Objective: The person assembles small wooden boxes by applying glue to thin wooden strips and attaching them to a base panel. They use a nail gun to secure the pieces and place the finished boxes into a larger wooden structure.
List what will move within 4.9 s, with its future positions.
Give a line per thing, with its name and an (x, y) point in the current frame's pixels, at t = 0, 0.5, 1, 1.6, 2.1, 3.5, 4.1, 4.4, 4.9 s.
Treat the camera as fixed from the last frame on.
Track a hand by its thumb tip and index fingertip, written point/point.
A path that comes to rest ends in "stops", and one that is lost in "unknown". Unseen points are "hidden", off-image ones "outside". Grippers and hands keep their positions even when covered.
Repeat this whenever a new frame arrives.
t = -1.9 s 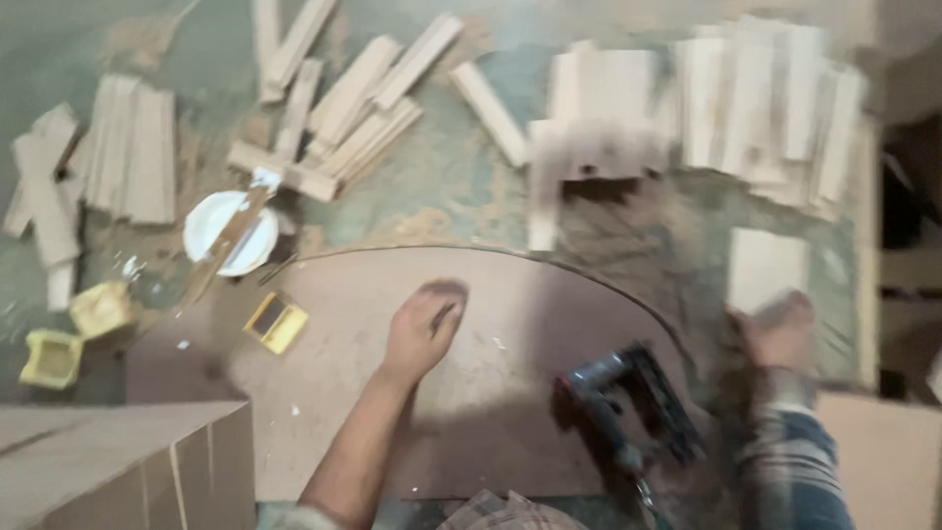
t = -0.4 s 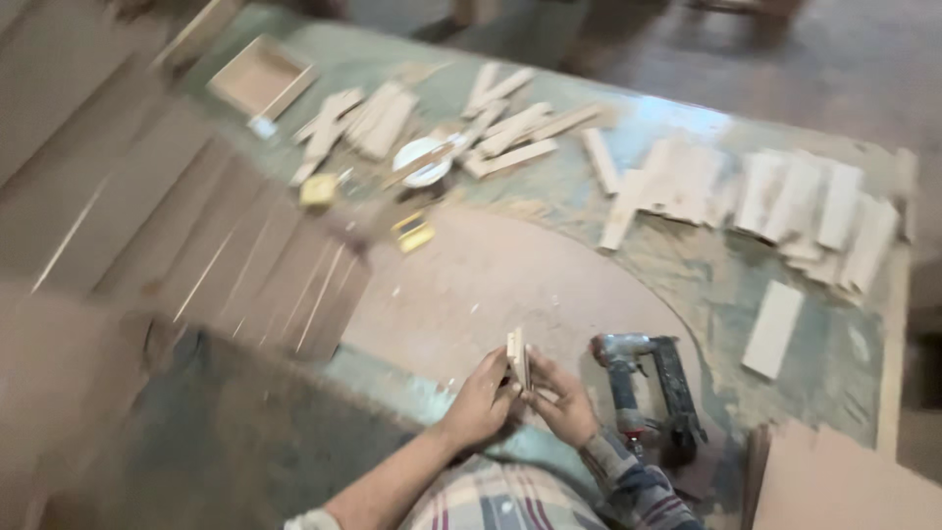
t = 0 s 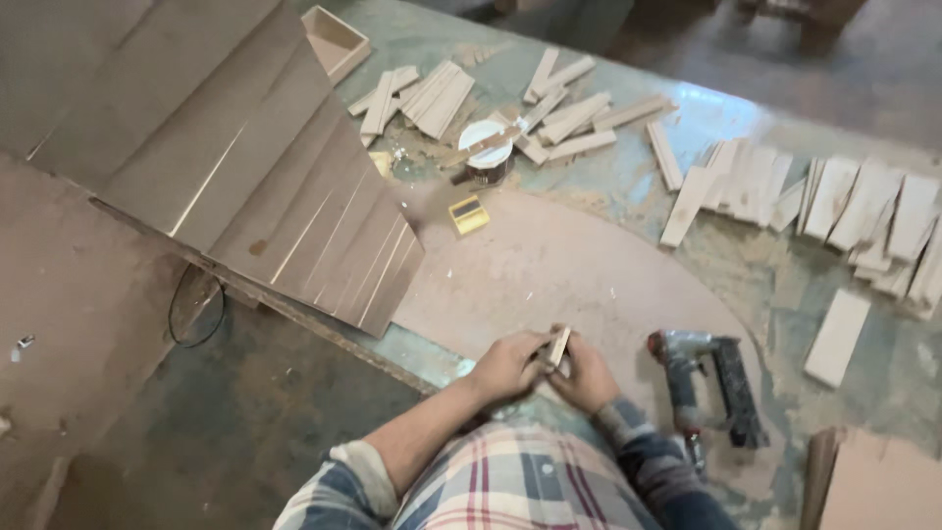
grooved wooden strip: (561, 347) (540, 335) (539, 338) (541, 337) (532, 325) (475, 330) (473, 327) (477, 335) (464, 344)
grooved wooden strip: (556, 346) (534, 332) (534, 336) (535, 335) (526, 320) (469, 328) (468, 325) (471, 334) (459, 344)
wooden glue stick: (481, 146) (481, 146) (481, 146) (481, 146) (481, 146) (481, 146) (519, 166) (550, 218) (509, 158)
left hand: (545, 365)/(555, 335) (521, 352)/(533, 326) (524, 354)/(537, 329) (526, 354)/(534, 333) (530, 338)/(513, 349) (464, 339)/(458, 344) (463, 334)/(456, 335) (470, 351)/(465, 344) (458, 360)/(456, 352)
right hand: (547, 366)/(553, 326) (523, 357)/(538, 320) (526, 359)/(541, 322) (528, 360)/(539, 322) (529, 362)/(550, 321) (533, 258)/(524, 257) (519, 198)/(520, 183) (571, 249)/(540, 257) (535, 174)/(545, 174)

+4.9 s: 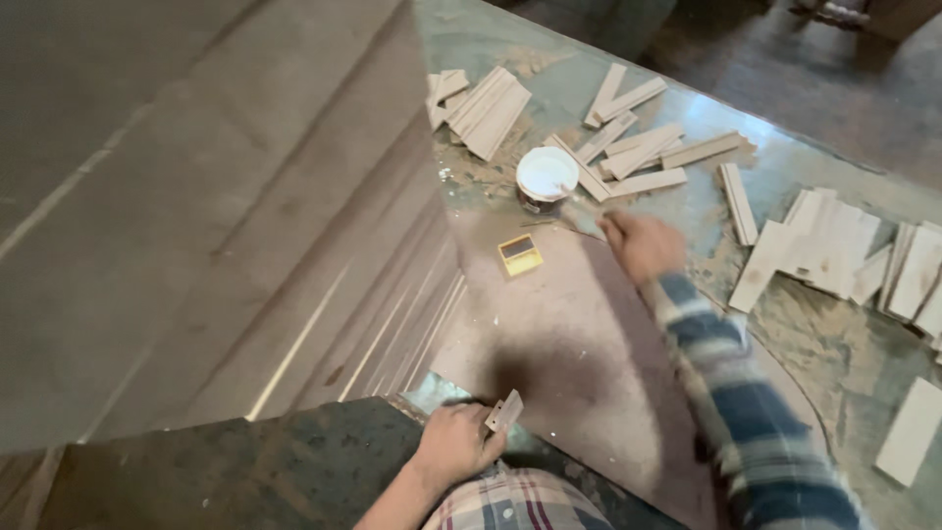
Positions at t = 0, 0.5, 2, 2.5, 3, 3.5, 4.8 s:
grooved wooden strip: (508, 411) (510, 402) (564, 421) (565, 424) (577, 419) (572, 424) (557, 381)
grooved wooden strip: (502, 411) (504, 402) (558, 418) (559, 421) (571, 418) (565, 422) (552, 387)
wooden glue stick: (584, 215) (591, 192) (606, 506) (627, 517) (638, 485) (628, 494) (657, 466)
left hand: (502, 431)/(497, 418) (507, 421)/(496, 412) (539, 432)/(524, 419) (547, 445)/(526, 422) (548, 445)/(528, 422) (552, 444)/(529, 423) (524, 365)/(532, 393)
right hand: (601, 225)/(608, 224) (599, 203)/(609, 205) outside/(626, 510) outside/(638, 520) (653, 518)/(639, 493) outside/(646, 509) (668, 529)/(663, 484)

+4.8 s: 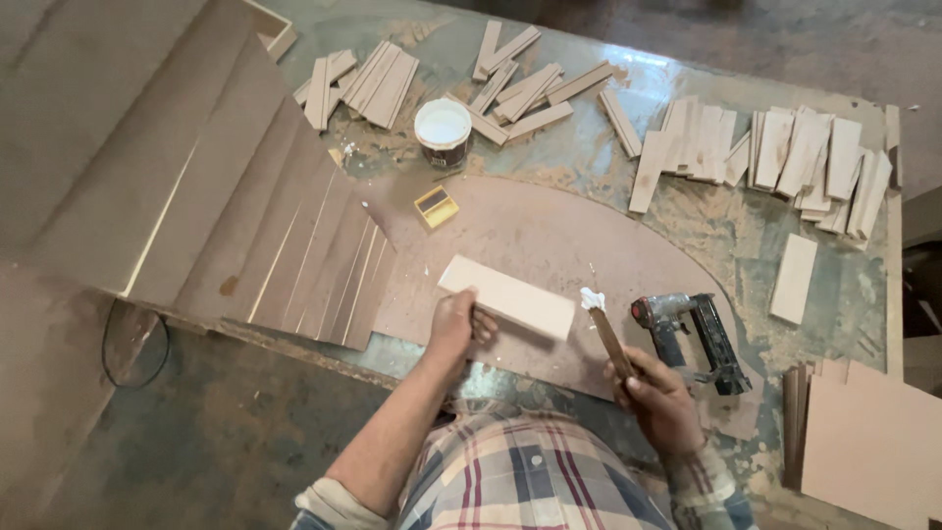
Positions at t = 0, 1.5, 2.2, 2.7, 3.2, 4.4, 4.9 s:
grooved wooden strip: (508, 296) (510, 303) (460, 350) (509, 296) (573, 320) (573, 304) (565, 324)
grooved wooden strip: (505, 302) (510, 310) (455, 347) (481, 288) (463, 296) (437, 300) (437, 300)
wooden glue stick: (609, 339) (591, 333) (485, 164) (488, 140) stops
thin square base panel: (877, 442) (877, 442) (877, 442) (877, 442) (877, 442) (590, 364) (574, 365)
left hand: (475, 290)/(490, 314) (469, 302)/(486, 323) (437, 354)/(454, 370) (496, 299)/(488, 314) (471, 288)/(446, 279) (547, 348)/(561, 335) (517, 329)/(517, 308)
right hand: (630, 384)/(617, 349) (613, 372)/(601, 348) (501, 183)/(494, 175) (529, 325)/(525, 307) (600, 342)/(603, 325) (665, 376)/(662, 344) (613, 360)/(611, 339)

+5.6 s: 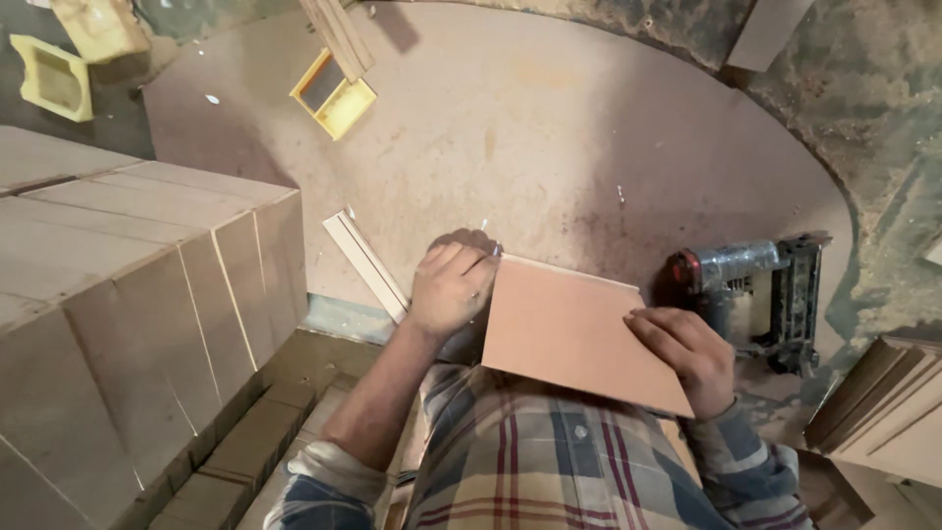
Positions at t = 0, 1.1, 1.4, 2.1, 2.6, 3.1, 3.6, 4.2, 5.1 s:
grooved wooden strip: (368, 266) (368, 266) (353, 260) (603, 403) (749, 292) (670, 258) (781, 384) (673, 464) (622, 312)
thin square base panel: (577, 333) (583, 341) (586, 350) (586, 350) (603, 258) (603, 256) (612, 403) (612, 403) (533, 267)
left hand: (493, 265)/(493, 263) (490, 284)/(498, 270) (406, 275)/(350, 241) (571, 450)/(544, 408) (522, 275)/(519, 242) (539, 257)/(513, 243) (515, 367)/(530, 353) (628, 509)/(644, 488) (522, 280)/(540, 263)
right hand: (635, 342)/(633, 310) (636, 338)/(636, 310) (671, 342)/(697, 317) (605, 456)/(612, 439) (689, 326)/(700, 314) (661, 306)/(666, 289) (725, 434)/(751, 392) outside (638, 414)/(573, 388)

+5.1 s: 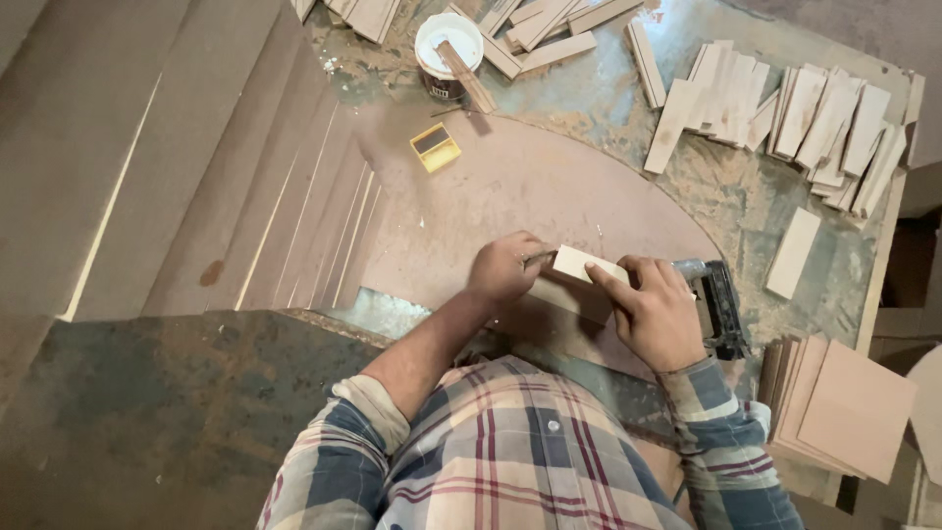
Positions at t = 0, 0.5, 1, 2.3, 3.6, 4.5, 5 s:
grooved wooden strip: (603, 274) (604, 278) (598, 251) stops
thin square base panel: (548, 261) (549, 266) (579, 292) (566, 264) stops
flat wooden side strip: (670, 127) (670, 127) (670, 127) (668, 118) (755, 279) (669, 322) (651, 294)
flat wooden side strip: hidden hidden hidden hidden (397, 151) (447, 214) (476, 218)
left hand: (543, 260)/(555, 250) (539, 261)/(556, 256) (533, 261)/(535, 252) (468, 166)/(460, 161) (424, 146)/(412, 151) (472, 238)/(451, 249) (488, 246)/(466, 258)
right hand: (622, 299)/(590, 264) (624, 303)/(589, 269) (697, 318)/(722, 294) (644, 159)/(675, 127) (750, 271)/(754, 271) (630, 320)/(637, 328) (614, 297)/(619, 309)

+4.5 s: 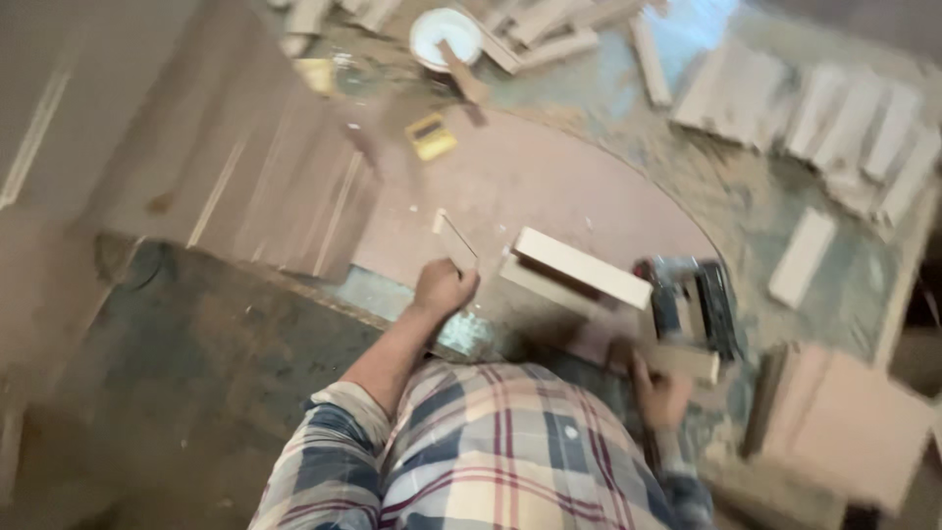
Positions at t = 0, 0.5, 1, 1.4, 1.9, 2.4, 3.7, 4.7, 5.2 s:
grooved wooden strip: (548, 289) (548, 289) (548, 289) (548, 289) (548, 289) (551, 311) hidden (547, 265) (557, 284)
grooved wooden strip: (583, 268) (583, 268) (583, 268) (583, 268) (582, 290) (585, 289) (574, 296) (575, 249) (586, 271)
thin square base panel: (559, 280) (559, 280) (559, 280) (559, 280) (567, 301) (569, 301) (571, 296) (558, 251) (562, 238)
flat wooden side strip: (677, 361) (659, 334) (636, 328) (632, 329) (635, 323) (642, 323) (639, 317) hidden hidden
flat wooden side strip: (455, 244) (483, 249) (490, 255) (498, 261) (509, 270) (510, 268) (507, 283) hidden hidden
left hand: (477, 268)/(459, 277) (493, 277)/(473, 287) (500, 281)/(479, 287) (503, 285)/(489, 287) (503, 292)/(502, 263) (503, 295)/(502, 262) (504, 297)/(511, 270) (568, 348)/(576, 319) (565, 354)/(570, 338)
right hand: (637, 356)/(645, 364) (617, 333)/(623, 345) (601, 331)/(610, 336) (602, 330)/(610, 336) (597, 329)/(603, 332) (600, 329)/(605, 329) (599, 340)/(601, 318) (593, 344)/(603, 304) (596, 354)/(594, 323)

